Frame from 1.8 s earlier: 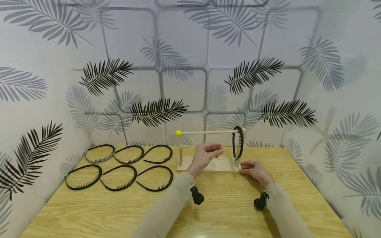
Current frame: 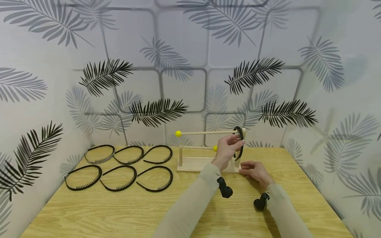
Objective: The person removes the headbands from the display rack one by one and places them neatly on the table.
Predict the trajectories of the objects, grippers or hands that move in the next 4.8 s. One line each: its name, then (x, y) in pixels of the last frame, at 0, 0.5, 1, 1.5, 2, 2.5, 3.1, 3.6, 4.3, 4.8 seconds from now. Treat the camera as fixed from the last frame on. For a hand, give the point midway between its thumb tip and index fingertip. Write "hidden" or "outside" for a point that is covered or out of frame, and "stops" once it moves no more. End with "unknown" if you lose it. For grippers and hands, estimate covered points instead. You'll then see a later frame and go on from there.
black toothed headband: (240, 139) (236, 139) (229, 140) (221, 141) (209, 141) (204, 141) (200, 140) (195, 140) (188, 140) (183, 138)
left hand: (240, 137) (236, 139) (229, 140) (221, 140) (211, 140) (206, 140) (202, 139) (197, 139) (190, 139) (186, 138)

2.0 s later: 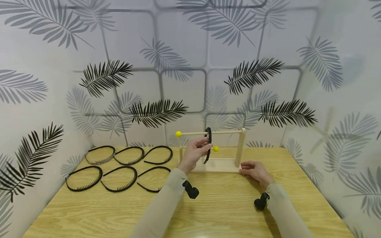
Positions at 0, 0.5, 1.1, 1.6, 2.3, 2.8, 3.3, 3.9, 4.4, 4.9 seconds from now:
black toothed headband: (209, 141) (204, 141) (201, 141) (195, 140) (188, 140) (183, 139) (178, 138) (175, 140) (177, 145) (187, 154)
left hand: (211, 140) (206, 140) (202, 139) (198, 139) (190, 140) (186, 139) (182, 139) (181, 143) (185, 151) (194, 163)

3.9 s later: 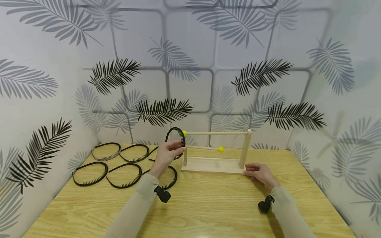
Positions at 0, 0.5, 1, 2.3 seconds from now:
black toothed headband: (180, 139) (182, 144) (192, 153) hidden
left hand: (186, 143) (189, 151) (199, 163) unknown

